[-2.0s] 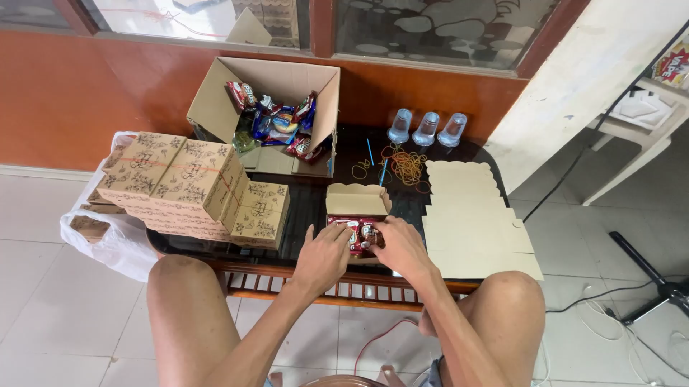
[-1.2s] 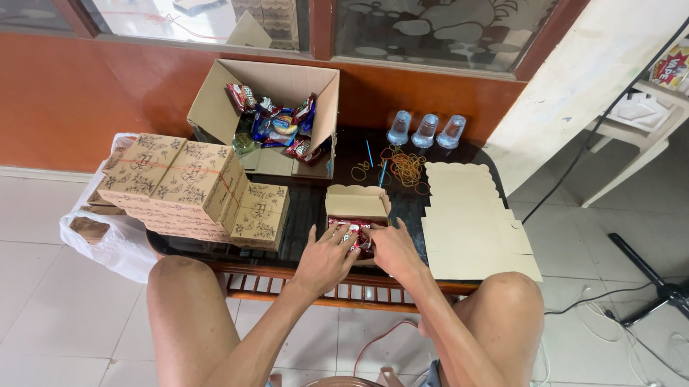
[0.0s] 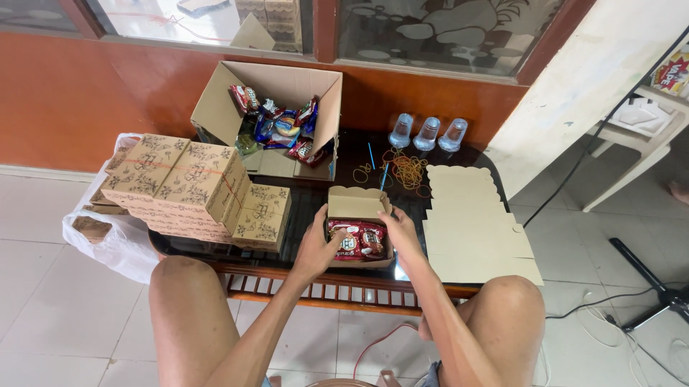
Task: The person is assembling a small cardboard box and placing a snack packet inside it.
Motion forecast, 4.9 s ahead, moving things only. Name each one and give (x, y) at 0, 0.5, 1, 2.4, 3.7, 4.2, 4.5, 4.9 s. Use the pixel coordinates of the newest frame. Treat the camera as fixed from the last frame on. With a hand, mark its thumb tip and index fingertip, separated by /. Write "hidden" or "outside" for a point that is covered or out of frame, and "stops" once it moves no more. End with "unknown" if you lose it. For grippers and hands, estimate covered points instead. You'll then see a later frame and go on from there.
small patterned cardboard box: (358, 231) (358, 228) (358, 233) (357, 246) (361, 235) (363, 237) (362, 239) (359, 242)
red snack packet: (357, 241) (357, 243) (356, 244) (356, 262) (358, 246) (358, 245) (356, 249) (355, 250)
left hand: (347, 233)/(327, 206) (341, 227)/(323, 201) (325, 227)/(328, 201) (334, 232)/(319, 230) (323, 222)/(329, 215) (315, 218)/(327, 217) (317, 220)/(326, 223) (320, 218)/(328, 217)
right hand: (378, 212)/(392, 209) (387, 200)/(392, 202) (403, 196)/(390, 205) (383, 233)/(397, 233) (395, 223)/(396, 216) (401, 213)/(388, 212) (402, 208)/(393, 218) (396, 207)/(391, 219)

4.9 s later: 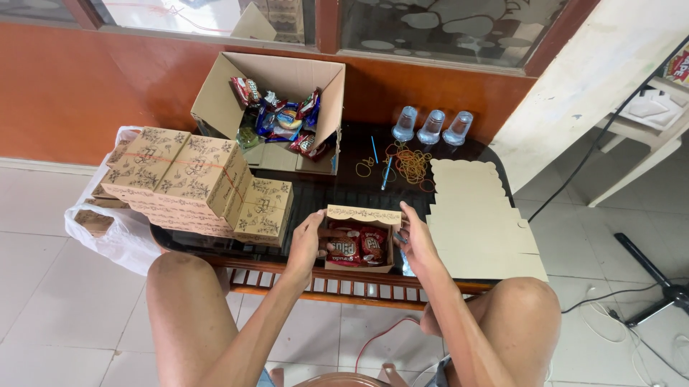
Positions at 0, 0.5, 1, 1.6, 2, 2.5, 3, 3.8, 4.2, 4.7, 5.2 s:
small patterned cardboard box: (361, 238) (360, 241) (358, 237) (358, 237) (358, 238) (356, 226) (357, 222) stops
left hand: (321, 213)/(330, 212) (322, 212)/(331, 217) (332, 223)/(327, 212) (334, 231)/(320, 233) (337, 235)/(331, 244) (334, 224)/(327, 231) (330, 224)/(314, 220) (334, 240)/(335, 205) (333, 236)/(330, 206) (329, 237)/(332, 208) (328, 240)/(333, 210)
right hand: (398, 203)/(393, 214) (389, 216)/(387, 213) (378, 225)/(382, 210) (377, 226)/(392, 220) (372, 234)/(391, 237) (379, 226)/(395, 222) (365, 226)/(378, 206) (363, 245)/(364, 211) (368, 241)/(367, 209) stops

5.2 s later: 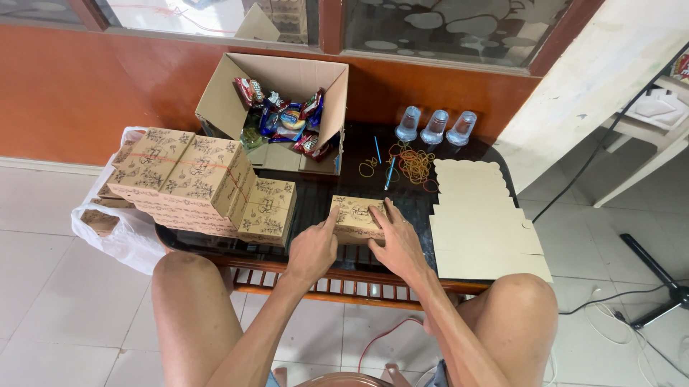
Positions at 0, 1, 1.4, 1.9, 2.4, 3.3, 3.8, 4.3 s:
left hand: (331, 239)/(336, 209) (350, 243)/(336, 211) (351, 240)/(335, 213) stops
right hand: (372, 240)/(371, 208) (386, 218)/(401, 226) (385, 221)/(391, 231) (386, 217)/(392, 225) stops

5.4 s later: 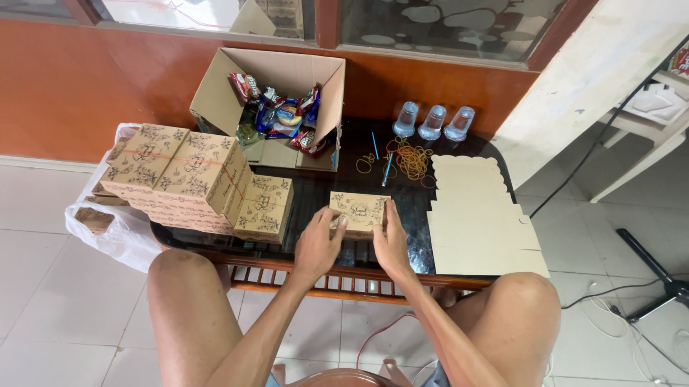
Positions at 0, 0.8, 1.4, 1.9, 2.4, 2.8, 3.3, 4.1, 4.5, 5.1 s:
small patterned cardboard box: (358, 214) (357, 221) (351, 233) (349, 228) (315, 190) (274, 184) (308, 190) (343, 232) (353, 235) (361, 243)
left hand: (346, 222)/(341, 215) (335, 223)/(331, 218) (336, 240)/(315, 226) (340, 238)/(320, 231) (302, 208)/(291, 207) (282, 201)/(265, 214) (304, 209)/(291, 217) (331, 211)/(318, 211) (353, 227)/(333, 201) (364, 235)/(346, 209)
right hand: (379, 226)/(390, 200) (376, 223)/(386, 210) (382, 232)/(380, 219) (382, 222)/(378, 217) (379, 215)/(371, 212) (374, 220)/(368, 214) (379, 213)/(372, 213) (351, 234)/(358, 237) (379, 207)/(383, 216) (410, 182)/(415, 174)

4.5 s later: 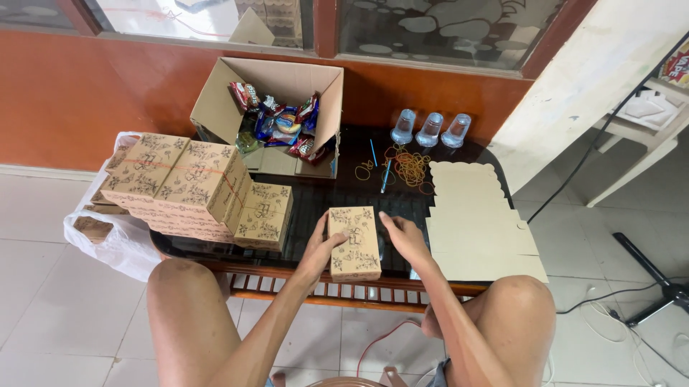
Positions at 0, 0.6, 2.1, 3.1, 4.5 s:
small patterned cardboard box: (353, 243) (361, 250) (360, 255) (355, 264) (344, 258)
yellow rubber band: hidden (414, 180) (421, 153) (360, 219) (349, 215)
left hand: (353, 235)/(333, 209) (364, 243)/(346, 217) (350, 228)/(350, 220) (345, 230)/(364, 218) (344, 227)/(316, 208)
right hand: (379, 214)/(382, 223) (408, 189)/(413, 181) (427, 139)/(425, 142) (363, 222)/(368, 232) (374, 219)/(385, 234)

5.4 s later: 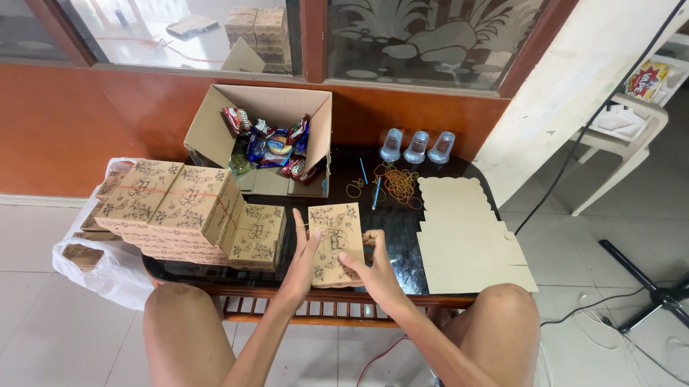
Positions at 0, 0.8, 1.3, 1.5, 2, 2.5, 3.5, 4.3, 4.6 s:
small patterned cardboard box: (336, 245) (350, 235) (358, 258) (362, 255) (368, 262) (336, 245) (252, 225) stops
yellow rubber band: (329, 227) (347, 231) (356, 252) (361, 249) (364, 256) (337, 244) (252, 222) (255, 217) (255, 217)
left hand: (319, 229)/(294, 205) (319, 232)/(323, 223) (362, 246)/(346, 229) (366, 248)/(350, 232) (344, 253)/(339, 235) (318, 260)/(304, 240) (262, 244)/(238, 264) (301, 267)/(307, 269) (354, 276)/(360, 279)
right hand: (336, 250)/(357, 241) (351, 247)/(372, 222) (358, 246)/(373, 211) (362, 239)/(378, 209) (362, 249)/(368, 214) (353, 252)/(365, 224) (366, 240)/(366, 231) (366, 277)/(372, 244) (425, 297)/(426, 257)

